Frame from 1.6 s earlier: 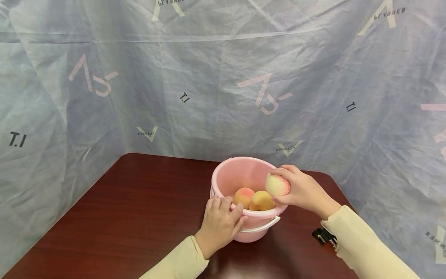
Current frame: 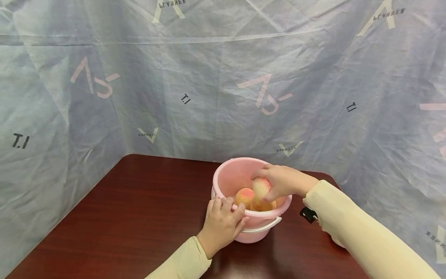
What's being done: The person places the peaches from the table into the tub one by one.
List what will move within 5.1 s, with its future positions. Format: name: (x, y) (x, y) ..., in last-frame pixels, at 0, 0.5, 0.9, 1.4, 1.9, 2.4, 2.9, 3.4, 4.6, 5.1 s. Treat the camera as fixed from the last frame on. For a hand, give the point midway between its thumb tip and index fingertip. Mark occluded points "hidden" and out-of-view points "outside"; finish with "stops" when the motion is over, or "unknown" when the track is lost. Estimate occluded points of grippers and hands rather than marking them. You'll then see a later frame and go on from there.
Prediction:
pale peach with pink blush: (262, 187) (255, 188) (246, 184) (231, 199) stops
right hand: (259, 191) (252, 191) (247, 180) (253, 183) (266, 177) (290, 181) (304, 188) (311, 201) (334, 230) (335, 233)

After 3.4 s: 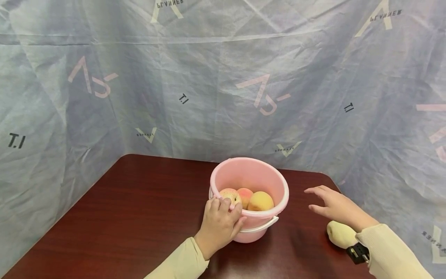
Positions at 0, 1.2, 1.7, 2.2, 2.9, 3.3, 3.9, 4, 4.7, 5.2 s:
pale yellow-green peach: (341, 234) (339, 234) (338, 234) (336, 241) (331, 244) (333, 245) (329, 241) (329, 238) (323, 228) (319, 225)
right hand: (308, 200) (332, 229) (332, 233) (328, 240) (325, 242) (326, 242) (323, 241) (323, 239) (318, 229) (315, 226)

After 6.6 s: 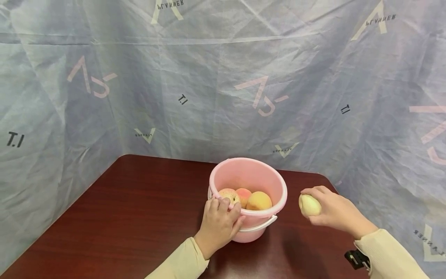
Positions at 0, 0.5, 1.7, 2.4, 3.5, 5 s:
pale yellow-green peach: (311, 205) (308, 200) (304, 194) (293, 186) (267, 182) (246, 182)
right hand: (307, 207) (306, 202) (300, 196) (288, 187) (263, 182) (271, 190)

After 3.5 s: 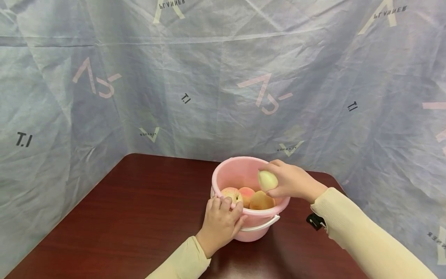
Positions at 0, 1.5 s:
pale yellow-green peach: (269, 181) (248, 182)
right hand: (265, 182) (273, 190)

